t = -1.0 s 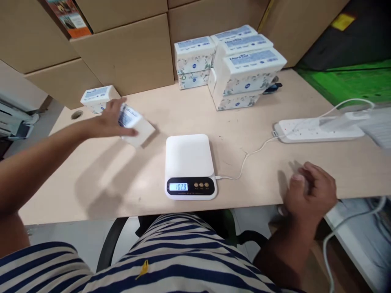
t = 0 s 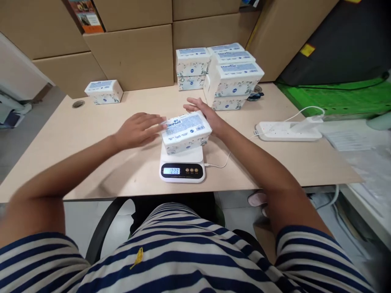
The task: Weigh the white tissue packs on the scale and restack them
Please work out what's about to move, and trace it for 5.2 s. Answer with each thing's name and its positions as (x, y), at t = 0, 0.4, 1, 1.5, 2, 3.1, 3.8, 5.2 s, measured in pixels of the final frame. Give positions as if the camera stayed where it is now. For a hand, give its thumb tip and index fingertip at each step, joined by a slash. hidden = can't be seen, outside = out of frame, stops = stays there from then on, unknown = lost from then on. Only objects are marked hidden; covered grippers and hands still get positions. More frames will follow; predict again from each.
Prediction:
white Manhua tissue pack: (186, 133) (189, 134) (189, 135) (192, 135) (192, 135) (173, 129) (179, 97) (187, 92)
left hand: (159, 136)/(168, 128) (155, 131)/(162, 113) (155, 127)/(177, 117) (141, 122)/(159, 110) (133, 110)/(156, 111) unknown

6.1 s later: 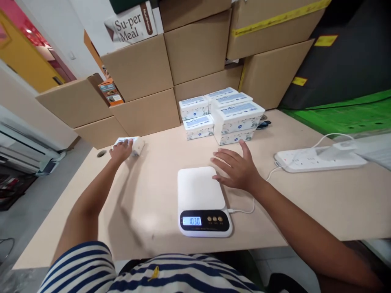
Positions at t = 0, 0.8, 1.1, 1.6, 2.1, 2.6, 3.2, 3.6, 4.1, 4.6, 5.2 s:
white Manhua tissue pack: (129, 146) (157, 170) (212, 184) (207, 185) (207, 186) (206, 182) (206, 182) (206, 182) (206, 182) (194, 180) (189, 119)
left hand: (140, 150)/(136, 147) (156, 187)/(153, 153) (208, 204)/(209, 162) (202, 196)/(204, 167) (161, 161)/(169, 155) (163, 161)/(171, 157) (161, 160)/(171, 156) (160, 159)/(171, 155) (159, 159)/(169, 159) unknown
right hand: (211, 177)/(212, 163) (216, 172)/(215, 157) (232, 166)/(220, 152) (232, 189)/(207, 161) (213, 198)/(218, 160) (246, 188)/(229, 150) (263, 170)/(249, 141) (261, 171)/(247, 142) (257, 169)/(242, 145) (203, 195)/(198, 161) (194, 123)/(192, 108)

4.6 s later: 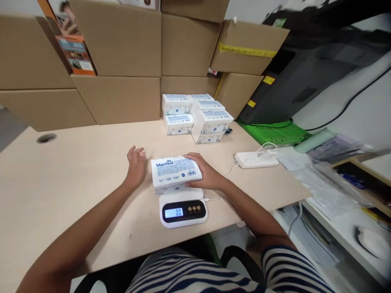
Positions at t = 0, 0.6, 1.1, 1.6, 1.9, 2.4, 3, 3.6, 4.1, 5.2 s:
white Manhua tissue pack: (175, 173) (171, 115) (172, 118) (173, 117) (173, 116) (179, 116) stops
right hand: (183, 188)/(179, 156) (175, 119)/(175, 104) (153, 119)/(155, 111) unknown

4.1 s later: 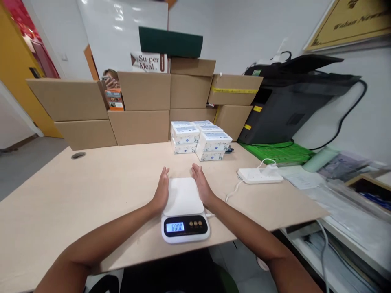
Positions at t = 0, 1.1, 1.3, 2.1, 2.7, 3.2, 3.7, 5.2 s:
white Manhua tissue pack: (214, 141) (214, 138) (215, 138) (221, 138) (190, 174) (189, 180) (190, 180) (191, 187)
left hand: (165, 173)/(169, 168) (153, 165)/(157, 163) (154, 165)/(157, 163) (158, 165)/(160, 163) (186, 190)/(172, 158) (164, 182)/(172, 163) (162, 171)/(182, 168) (168, 172)/(181, 181)
right hand: (199, 164)/(191, 160) (224, 131)/(216, 137) unknown

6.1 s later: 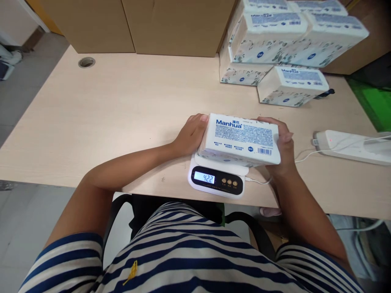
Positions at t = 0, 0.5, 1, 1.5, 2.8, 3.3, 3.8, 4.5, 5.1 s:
white Manhua tissue pack: (241, 140) (241, 140) (244, 137) (245, 137) (242, 141) (170, 83) (128, 72) (123, 64) (120, 53)
left hand: (211, 114)/(215, 131) (211, 113)/(217, 129) (212, 107)/(220, 128) (211, 107)/(217, 128) (197, 88)/(213, 89) (146, 61)/(150, 47) (123, 93)/(124, 90) (120, 98)/(124, 95) (118, 96)/(124, 95)
right hand: (284, 135)/(256, 121) (283, 134)/(256, 120) (292, 128)/(255, 117) (296, 124)/(254, 115) (356, 139)/(330, 86) (174, 117)/(163, 56) (135, 86)/(126, 63) (123, 69)/(124, 58) (109, 61)/(114, 51)

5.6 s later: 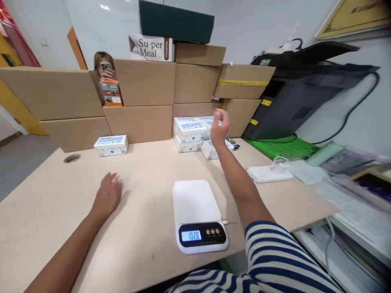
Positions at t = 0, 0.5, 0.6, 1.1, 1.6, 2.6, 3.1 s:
white Manhua tissue pack: (213, 150) (215, 153) (215, 160) (220, 164) (210, 185) (208, 195) (206, 192)
left hand: (116, 177)/(116, 174) (117, 177)/(116, 174) (118, 176)/(117, 173) (121, 177)/(120, 173) (122, 179)/(120, 173) (129, 183)/(120, 171) (183, 145)/(175, 143)
right hand: (209, 116)/(208, 114) (207, 149)/(219, 144) (209, 158)/(218, 150) (217, 174)/(218, 153) (211, 200)/(207, 176) (213, 209)/(205, 183) (208, 213)/(203, 175)

